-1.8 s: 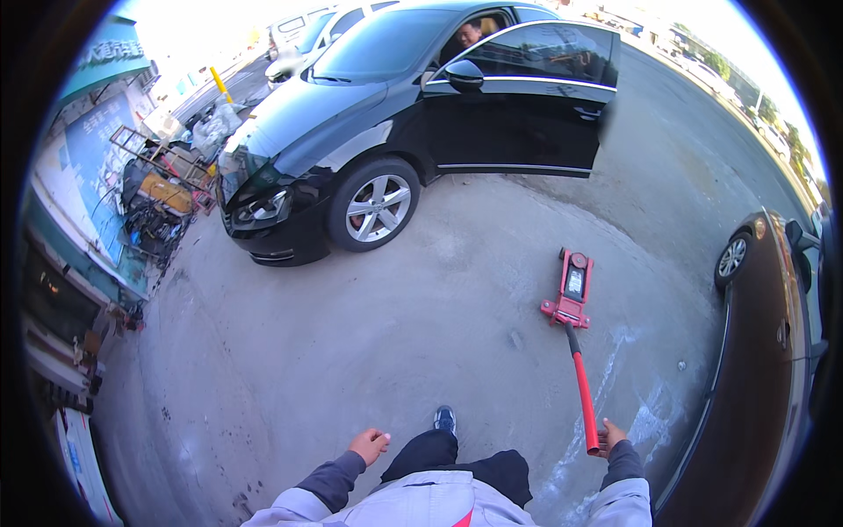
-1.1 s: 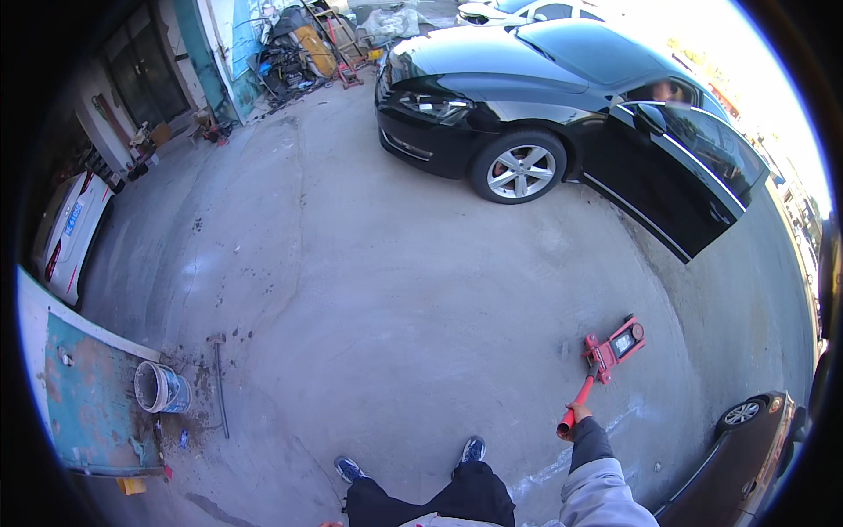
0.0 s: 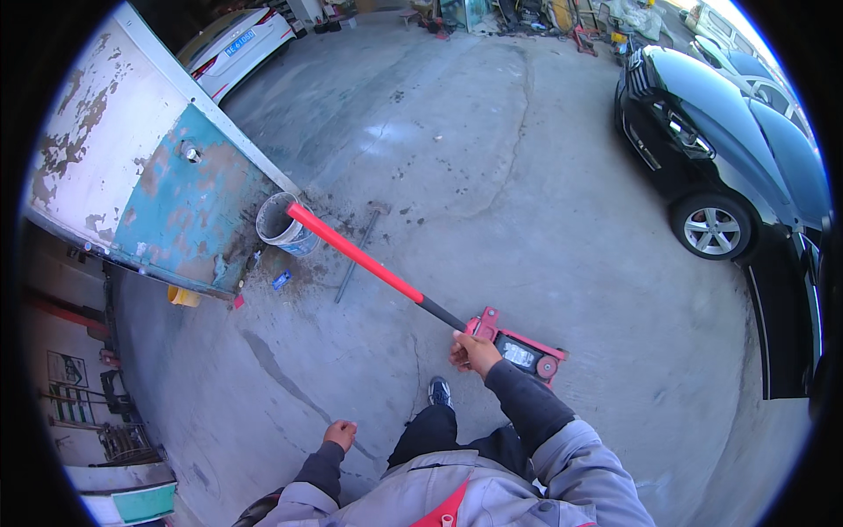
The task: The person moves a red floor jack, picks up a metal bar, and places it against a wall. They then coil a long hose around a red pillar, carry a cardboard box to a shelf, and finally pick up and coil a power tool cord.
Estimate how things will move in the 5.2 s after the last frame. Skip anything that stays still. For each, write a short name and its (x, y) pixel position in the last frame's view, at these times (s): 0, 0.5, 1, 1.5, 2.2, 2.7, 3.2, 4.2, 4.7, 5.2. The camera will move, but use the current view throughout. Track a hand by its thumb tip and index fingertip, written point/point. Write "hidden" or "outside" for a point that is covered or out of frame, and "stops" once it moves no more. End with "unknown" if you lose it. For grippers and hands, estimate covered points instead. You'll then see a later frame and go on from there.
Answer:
red floor jack: (490, 337) (427, 310) stops
sledgehammer with metal bar handle: (358, 253) (358, 253) (358, 253) (358, 253) (358, 253) (358, 253) (358, 253) (358, 253) (358, 253) (451, 115)
left hand: (355, 425)/(354, 429) (408, 446)/(400, 447) (347, 391)/(342, 391) (361, 322)/(355, 326) (350, 255)/(347, 261) (319, 260)/(320, 269) (343, 256)/(346, 263) (341, 99)/(338, 104) (337, 82)/(334, 86) (302, 110)/(298, 112)
right hand: (458, 333)/(457, 353) (568, 382)/(559, 393) (510, 284)/(515, 286) (558, 344)/(564, 358) (502, 125)/(505, 131) (465, 148)/(476, 153) (427, 114)/(436, 117) (452, 69)/(459, 76) (441, 83)/(444, 90) (427, 125)/(431, 130)

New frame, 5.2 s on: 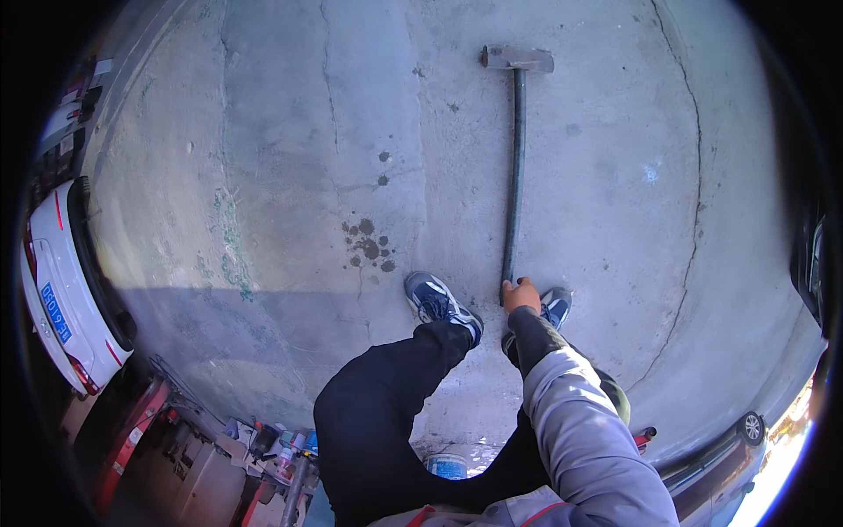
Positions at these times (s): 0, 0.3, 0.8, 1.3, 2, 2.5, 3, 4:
sledgehammer with metal bar handle: (516, 171) (518, 177) (524, 98) outside hidden hidden hidden hidden
left hand: (353, 518)/(355, 521) (330, 479)/(332, 482) (233, 500)/(240, 489) (98, 356)/(110, 358) (92, 257)/(96, 258) (65, 177)/(69, 180) (64, 183)/(66, 184) (62, 175)/(64, 172)
right hand: (505, 283)/(519, 285) (496, 298)/(511, 301) (555, 259)/(546, 264) outside unknown

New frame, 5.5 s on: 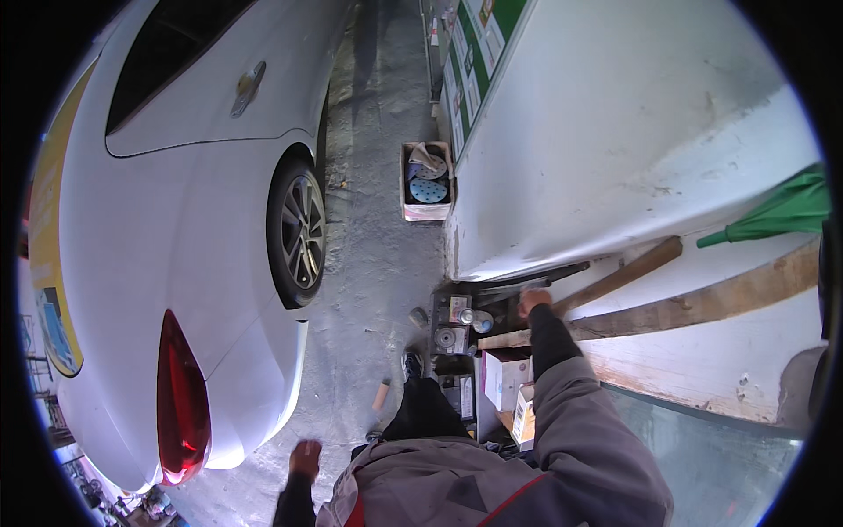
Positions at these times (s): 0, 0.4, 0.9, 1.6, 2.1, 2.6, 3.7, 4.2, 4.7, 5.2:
sledgehammer with metal bar handle: (511, 290) (509, 302) (508, 291) (493, 303) (501, 306) (503, 299) (523, 289) (513, 292) stops
left hand: (321, 453)/(320, 447) (429, 359)/(424, 351) (382, 406)/(374, 402) (442, 375)/(437, 362) (446, 384)/(438, 375) (413, 418)/(407, 412) (413, 392)/(407, 392) (413, 399)/(407, 398) (401, 404)/(396, 404) (350, 478)/(351, 475)
right hand: (521, 306)/(523, 299) (500, 312)/(516, 315) (502, 296)/(516, 291) (488, 315)/(502, 305) (496, 317)/(518, 303) (500, 302)/(512, 310) (556, 273)/(553, 275) (537, 276)/(534, 282) (513, 293)/(511, 302) (443, 356)/(450, 359)

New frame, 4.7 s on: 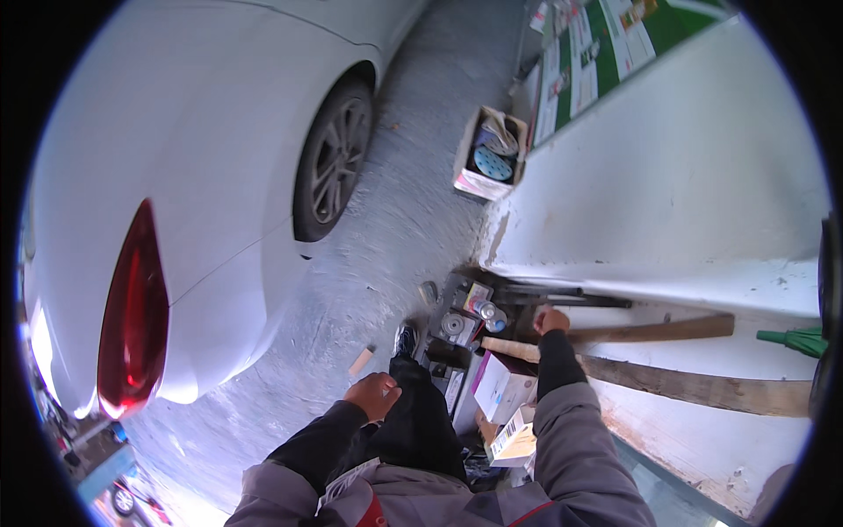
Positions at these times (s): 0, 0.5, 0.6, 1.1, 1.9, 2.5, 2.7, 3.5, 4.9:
left hand: (398, 391)/(391, 387) (310, 451)/(311, 447) (303, 476)/(305, 472) (328, 521)/(335, 520) (206, 496)/(215, 498) (122, 452)/(126, 452) (127, 446)/(133, 449) (71, 356)/(73, 359) (62, 210)/(63, 213)
right hand: (544, 304)/(539, 312) (453, 346)/(458, 352) (424, 363)/(429, 366) (264, 416)/(269, 409) (132, 404)/(136, 398) (141, 368)/(145, 365) (105, 342)/(110, 340) (94, 310)/(97, 313) (91, 190)/(93, 192)

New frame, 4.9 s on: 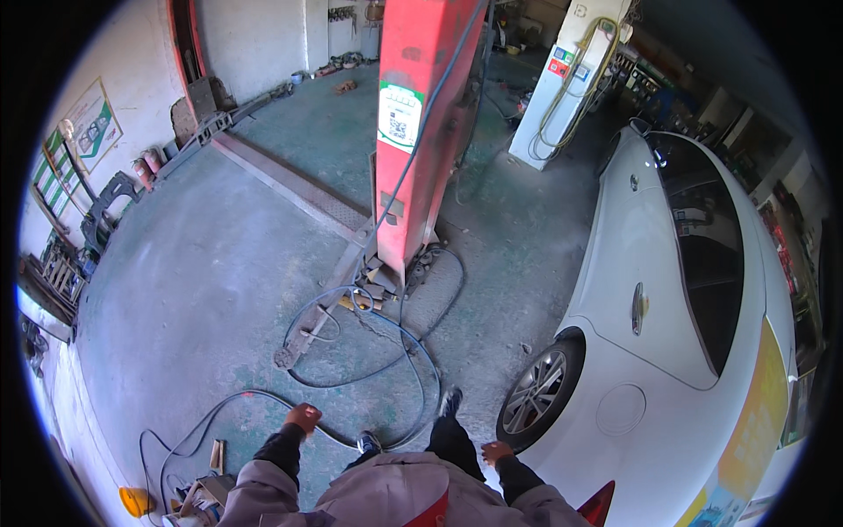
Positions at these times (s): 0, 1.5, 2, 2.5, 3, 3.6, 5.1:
long blue air hose: (406, 345) (379, 302) (367, 298) (390, 339) (409, 323) (415, 258) (425, 49)
left hand: (316, 414)/(313, 418) (372, 380)/(365, 385) (374, 387)/(369, 388) (365, 397)/(351, 412) (341, 361)/(312, 366) (396, 297)/(390, 292) (465, 42)/(463, 59)
right hand: (480, 451)/(480, 454) (360, 304)/(362, 297) (323, 299)/(332, 296) (334, 335)/(340, 335) (383, 290)/(385, 292) (511, 171)/(502, 175) (531, 31)/(527, 42)

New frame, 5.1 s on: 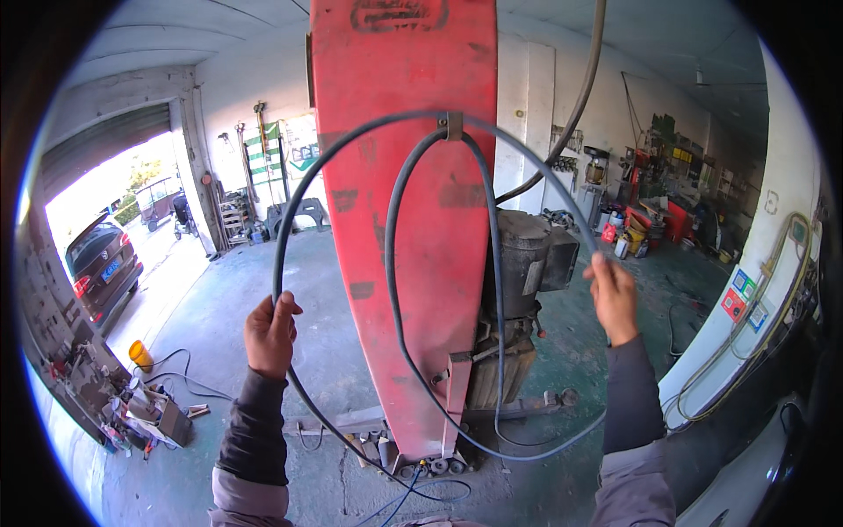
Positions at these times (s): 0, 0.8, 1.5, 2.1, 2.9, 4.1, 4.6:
long blue air hose: (421, 263) (421, 375) (411, 387) (339, 438) (373, 369) (417, 282) (416, 312)
left hand: (284, 294)/(296, 315) (362, 452)/(364, 460) (319, 507)/(320, 516) (250, 479)/(233, 475) (253, 453)/(246, 447) (301, 335)/(303, 343) (317, 365)/(308, 365)
right hand: (599, 257)/(592, 280) (524, 425)/(532, 432) (344, 460)/(355, 450) (267, 463)/(283, 466) (316, 480)/(330, 487) (542, 117)/(548, 124) (576, 292)/(565, 307)

